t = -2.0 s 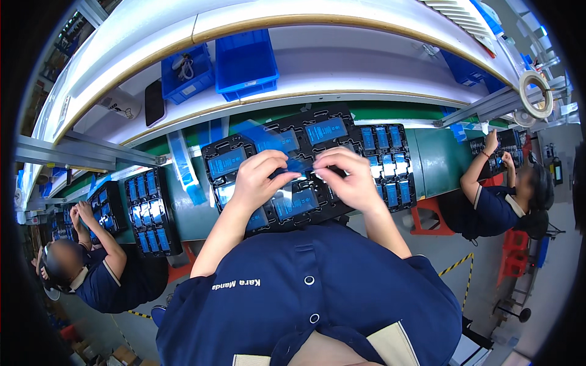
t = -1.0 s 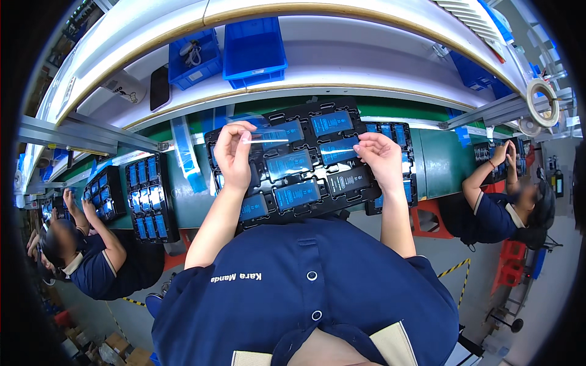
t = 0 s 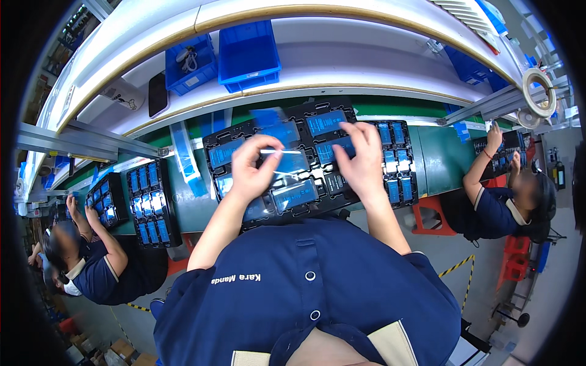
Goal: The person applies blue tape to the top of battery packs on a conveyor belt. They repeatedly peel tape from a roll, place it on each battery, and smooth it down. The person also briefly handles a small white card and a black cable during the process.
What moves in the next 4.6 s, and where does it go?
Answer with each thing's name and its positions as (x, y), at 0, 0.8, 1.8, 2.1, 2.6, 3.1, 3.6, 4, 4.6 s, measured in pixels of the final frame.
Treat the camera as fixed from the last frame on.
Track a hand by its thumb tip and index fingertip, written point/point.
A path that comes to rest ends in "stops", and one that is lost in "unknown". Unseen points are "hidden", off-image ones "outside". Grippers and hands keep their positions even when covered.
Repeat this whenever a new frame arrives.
clear backing strip with blue films: (277, 145) (282, 143) (239, 120) (233, 112) (237, 114) (235, 113) (235, 115) (236, 115) (181, 133)
blue film piece: hidden (301, 145) (347, 172) (347, 177) (345, 177) (345, 177) (345, 176) (342, 177) (338, 178)
left hand: (278, 154)/(278, 146) (294, 152)/(297, 145) (229, 129)/(238, 130) (220, 128)/(229, 128) (223, 126)/(232, 126) (222, 126)/(230, 125) (223, 126)/(231, 125) (223, 126)/(231, 125) (180, 153)/(182, 146)
right hand: (341, 146)/(345, 126) (303, 153)/(300, 138) (364, 164)/(366, 146) (362, 171)/(364, 157) (360, 174)/(363, 159) unknown

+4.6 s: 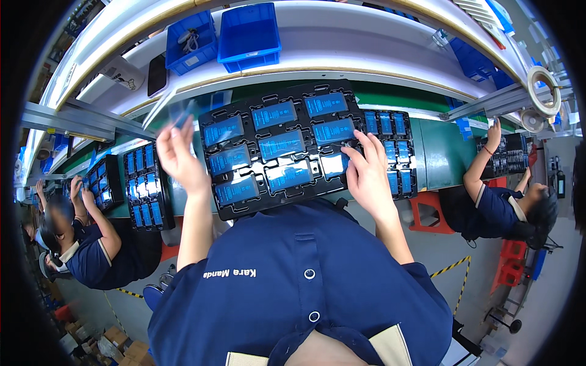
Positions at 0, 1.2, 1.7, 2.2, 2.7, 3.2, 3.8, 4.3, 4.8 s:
black tray of batteries: (281, 145) (329, 153) (428, 164) (389, 153) (390, 152) (390, 154) (353, 194) stops
clear backing strip with blue films: (176, 112) (209, 129) (191, 135) (191, 134) (190, 133) (196, 158) (247, 207) (249, 212) (215, 235)
blue film piece: (333, 131) (386, 146) (445, 160) (404, 149) (405, 149) (406, 152) hidden hidden hidden
blue film piece: (334, 163) (386, 181) (450, 196) (409, 178) (409, 177) (408, 182) hidden hidden hidden
blue film piece: hidden hidden hidden hidden hidden hidden (254, 203) (251, 211) (220, 237)
left hand: (174, 132)/(176, 125) (216, 154)/(203, 139) (206, 155)/(198, 141) (199, 155)/(198, 140) (198, 154)/(199, 140) (181, 165)/(187, 149) (244, 212)/(237, 184) (245, 210)/(247, 197) (211, 218)/(215, 222)
right hand: (354, 165)/(347, 149) (407, 167)/(402, 145) (422, 218)/(429, 202) (386, 191)/(391, 184) (384, 191)/(384, 200) (386, 184)/(390, 191) (263, 201)/(254, 180) (258, 198)/(251, 186) (223, 229)/(216, 229)

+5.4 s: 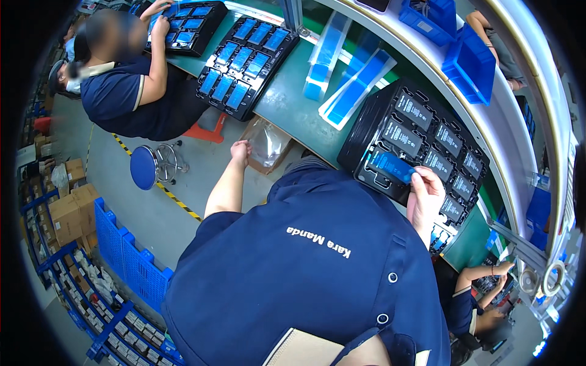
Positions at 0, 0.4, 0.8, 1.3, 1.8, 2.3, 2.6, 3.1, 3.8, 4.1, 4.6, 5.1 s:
clear backing strip with blue films: (256, 146) (275, 142) hidden hidden hidden hidden hidden hidden hidden hidden hidden hidden
blue film piece: (394, 166) (408, 155) (394, 163) (395, 164) (397, 164) (397, 163) (394, 166) (399, 165) (408, 184) (404, 166) (397, 163) (397, 163)
left hand: (245, 141)/(245, 140) (280, 146)/(277, 146) (356, 184)/(375, 140) (356, 182)/(363, 149) (355, 181)/(367, 152) (354, 180)/(369, 160) (354, 180)/(372, 151) (357, 179)/(376, 146) (366, 171)/(382, 146) (359, 179)/(376, 128) (359, 178)/(365, 142) (359, 178)/(363, 144)
right hand: (411, 177)/(417, 169) (416, 175)/(421, 167) (402, 175)/(411, 164) (398, 174)/(406, 165) (397, 175)/(405, 165) (395, 173)/(402, 163) (374, 190)/(377, 181) (393, 177)/(398, 168) (408, 190)/(414, 183) (409, 177)/(416, 169) (400, 174)/(406, 169) (399, 174)/(404, 168)

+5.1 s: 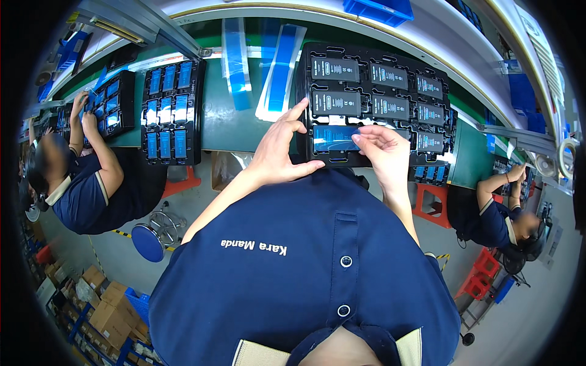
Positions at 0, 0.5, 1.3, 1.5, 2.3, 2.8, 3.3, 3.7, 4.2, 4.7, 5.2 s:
clear backing strip with blue films: (281, 70) (281, 70) (281, 70) (281, 70) (281, 70) (280, 66) (288, 59) (293, 50) (268, 62) (258, 58) (277, 55)
blue film piece: hidden hidden hidden hidden hidden hidden hidden hidden (296, 118) (339, 103) (334, 107)
left hand: (318, 163)/(302, 131) (317, 163)/(312, 134) (290, 127)/(283, 104) (271, 114)/(268, 94) (279, 108)/(278, 91) (276, 96)/(264, 86) (280, 105)/(294, 91) (294, 113)/(295, 101) (289, 124)/(278, 113) (295, 92)/(290, 85) (304, 97)/(299, 88)
right hand: (355, 138)/(359, 129) (354, 138)/(358, 129) (373, 137)/(375, 117) (384, 135)/(385, 122) (378, 130)/(376, 124) (374, 128)/(372, 121) (329, 120)/(333, 98) (315, 115)/(316, 107) (315, 129)/(310, 120) (355, 103)/(357, 91) (352, 106)/(355, 94)

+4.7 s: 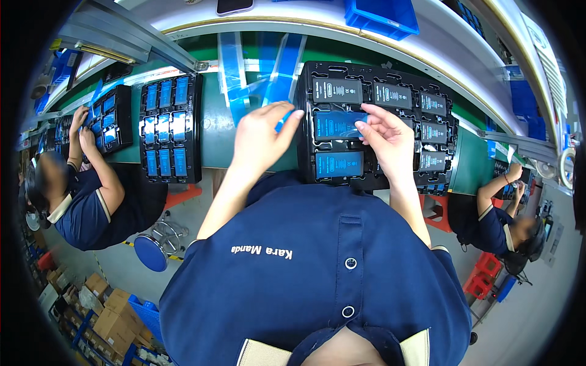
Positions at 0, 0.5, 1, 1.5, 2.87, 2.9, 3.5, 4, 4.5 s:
clear backing strip with blue films: (256, 94) (274, 92) (275, 93) (273, 92) (274, 91) (276, 84) (215, 94) (214, 85) (217, 78)
blue film piece: hidden hidden hidden hidden (313, 128) (310, 129) (340, 88) (335, 90) (335, 92)
left hand: (296, 114)/(290, 106) (305, 119)/(299, 109) (305, 119)/(299, 103) (318, 128)/(302, 93) (305, 135)/(300, 126) (303, 136)/(294, 127) (210, 95)/(223, 98) (224, 94)/(233, 97) (229, 93)/(237, 97)
right hand: (358, 125)/(360, 111) (354, 127)/(358, 114) (354, 128)/(357, 115) (352, 129)/(355, 116) (320, 136)/(319, 125) (322, 135)/(321, 124) (356, 89)/(361, 76) (352, 89)/(356, 78) (351, 90)/(355, 80)

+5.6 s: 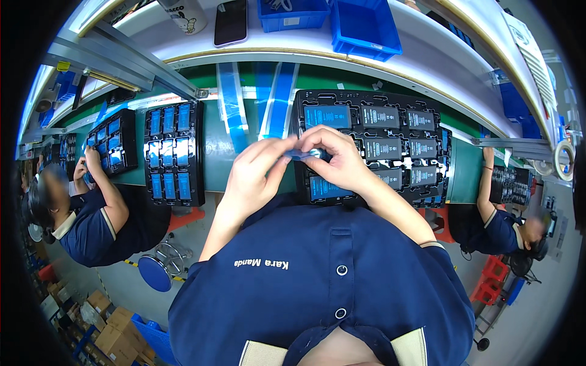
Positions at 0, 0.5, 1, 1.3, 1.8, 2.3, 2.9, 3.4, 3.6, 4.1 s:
clear backing strip with blue films: (291, 154) (278, 157) (282, 163) (277, 161) (262, 163) (264, 165) (272, 166) (274, 166) (277, 165) (312, 153)
left hand: (285, 160)/(293, 142) (243, 95)/(242, 89) (214, 16)/outside (218, 18)/(225, 8) (222, 19)/(223, 15) (209, 30)/(210, 22) (221, 41)/(211, 34) (226, 41)/(214, 34) (226, 36)/(213, 34) (303, 157)/(307, 144)

